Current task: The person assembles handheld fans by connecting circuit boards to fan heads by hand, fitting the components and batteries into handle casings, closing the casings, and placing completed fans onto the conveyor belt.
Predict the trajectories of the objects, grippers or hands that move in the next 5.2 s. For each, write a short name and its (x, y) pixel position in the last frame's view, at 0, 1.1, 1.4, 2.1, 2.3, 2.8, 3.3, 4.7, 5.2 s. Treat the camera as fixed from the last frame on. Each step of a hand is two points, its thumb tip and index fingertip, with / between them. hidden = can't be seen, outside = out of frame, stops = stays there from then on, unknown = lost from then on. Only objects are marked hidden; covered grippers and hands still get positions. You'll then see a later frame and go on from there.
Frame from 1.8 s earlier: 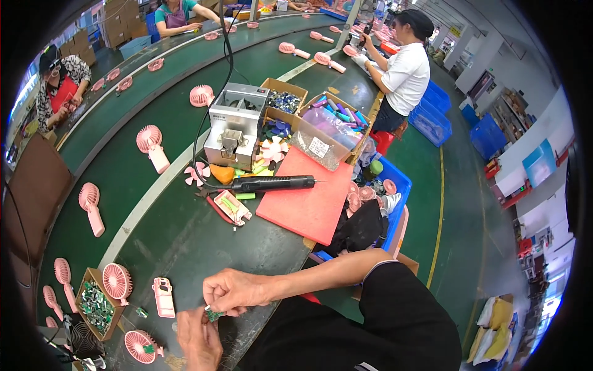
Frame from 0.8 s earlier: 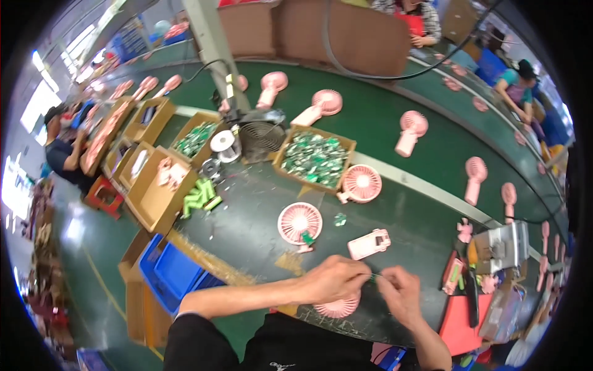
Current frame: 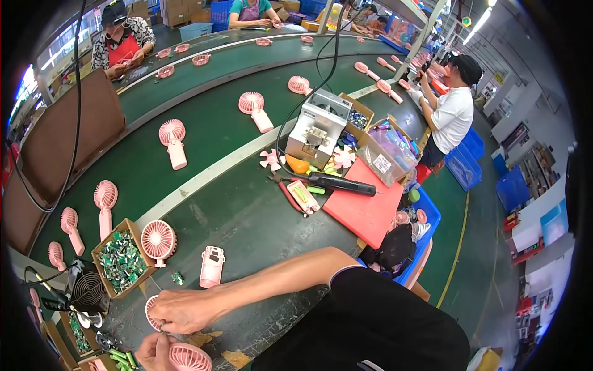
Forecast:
pink round fan head with wires: (189, 359) (152, 343) (136, 339) (131, 336) (131, 336) (130, 335) (130, 330) (161, 347) (156, 352)
small green circuit board: hidden (130, 314) (115, 310) (109, 311) (108, 311) (107, 311) (106, 310) hidden hidden
left hand: (163, 338)/(165, 334) (130, 324)/(133, 321) (114, 320)/(117, 317) (107, 320)/(110, 317) unknown
right hand: (168, 328)/(172, 320) (129, 310)/(134, 307) (116, 307)/(121, 307) (106, 306)/(110, 307) (106, 306)/(110, 308) (105, 307)/(109, 308) (105, 306)/(109, 307) (90, 344)/(86, 341) (113, 249)/(112, 247)

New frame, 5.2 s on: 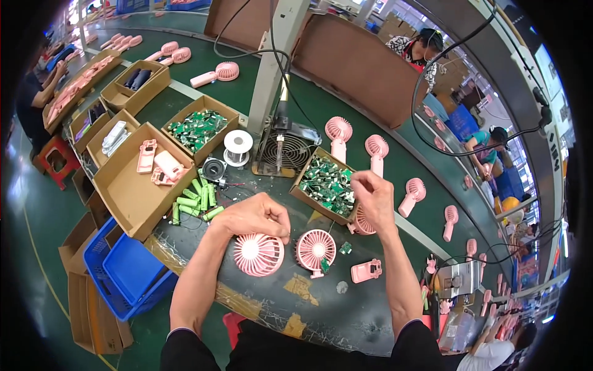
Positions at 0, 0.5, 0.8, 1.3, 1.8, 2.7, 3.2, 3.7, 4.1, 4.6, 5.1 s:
pink round fan head with wires: (258, 253) (251, 245) (245, 245) (275, 258) (283, 256) (288, 258) (288, 259) (291, 260) (287, 257) (290, 285) (292, 329)
small green circuit board: hidden hidden hidden (324, 212) (315, 225) (319, 222) (325, 227) (319, 223) (321, 220) (322, 243) (337, 280)
left hand: (284, 233)/(284, 237) (268, 222)/(270, 223) (264, 220)/(264, 221) (294, 230)/(297, 232) (298, 221)/(302, 225) (302, 226)/(305, 229) (305, 227)/(308, 231) (304, 227)/(309, 231) (301, 222)/(305, 227) (305, 248)/(316, 244) (293, 296)/(300, 297)
right hand: (352, 183)/(350, 179) (329, 195)/(332, 192) (339, 189)/(343, 189) (325, 220)/(328, 218) (323, 228)/(324, 221) (320, 230)/(323, 217) (330, 229)/(323, 216) (324, 222)/(323, 215) (324, 220)/(330, 205) (330, 245)/(331, 230) (344, 279)/(344, 268)

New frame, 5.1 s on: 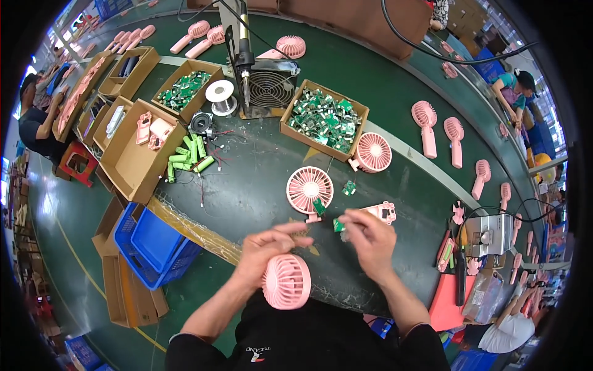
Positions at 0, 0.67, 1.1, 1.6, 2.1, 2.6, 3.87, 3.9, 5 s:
pink round fan head with wires: (286, 281) (315, 255) (257, 269) (253, 267) (251, 263) (268, 262) (279, 242) (280, 241) (284, 224)
small green circuit board: (339, 224) (349, 188) hidden hidden hidden (288, 187) (292, 175) (291, 175) (290, 161)
pink fan head with attached circuit board: (309, 190) (349, 202) (355, 201) stops
left hand: (288, 243)/(296, 244) (322, 223)/(326, 225) (252, 239)/(257, 241) (242, 236)/(248, 237) (239, 231)/(245, 232) (273, 226)/(277, 229) (270, 203)/(277, 204) (271, 202)/(278, 203) (273, 184)/(281, 183)
right hand: (348, 224)/(346, 211) (359, 186)/(357, 174) (288, 198)/(285, 188) (257, 201)/(257, 196) (254, 187)/(252, 185) (279, 178)/(279, 172) (305, 170)/(299, 168) (304, 171)/(299, 169) (307, 163)/(302, 158)

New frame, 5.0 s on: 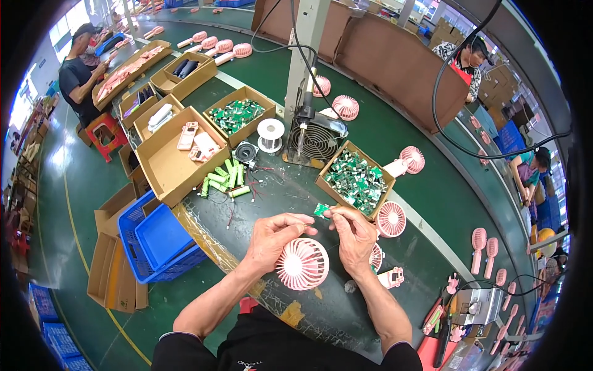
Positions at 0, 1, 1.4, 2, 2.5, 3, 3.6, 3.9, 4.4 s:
pink round fan head with wires: (302, 263) (304, 255) (303, 255) (305, 246) (305, 240) (306, 233) (303, 226) (299, 221) (297, 210)
small green circuit board: (322, 211) (321, 212) (322, 211) (320, 207) (320, 200) (319, 194) (315, 190) (310, 184) (309, 179)
left hand: (301, 227)/(308, 228) (300, 219)/(306, 220) (297, 217)/(303, 217) (296, 209)/(301, 210) (298, 202)/(301, 206) (298, 195)/(302, 199) (297, 191)/(301, 195) (293, 186)/(298, 190) (291, 176)/(294, 181)
right hand: (335, 216)/(332, 211) (334, 215)/(334, 208) (335, 211)/(335, 205) (335, 206)/(335, 205) (334, 203)/(336, 201) (333, 200)/(337, 197) (330, 191)/(331, 190) (323, 185)/(326, 181) unknown

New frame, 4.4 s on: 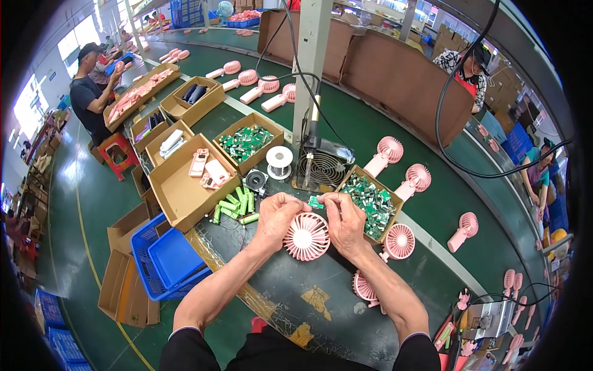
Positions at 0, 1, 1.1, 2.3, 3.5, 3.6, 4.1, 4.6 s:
pink round fan head with wires: (306, 236) (303, 230) stops
small green circuit board: (316, 206) (313, 196) (313, 195) (312, 193) hidden hidden (311, 191) (312, 194)
left hand: (299, 203)/(303, 207) (296, 197)/(298, 200) stops

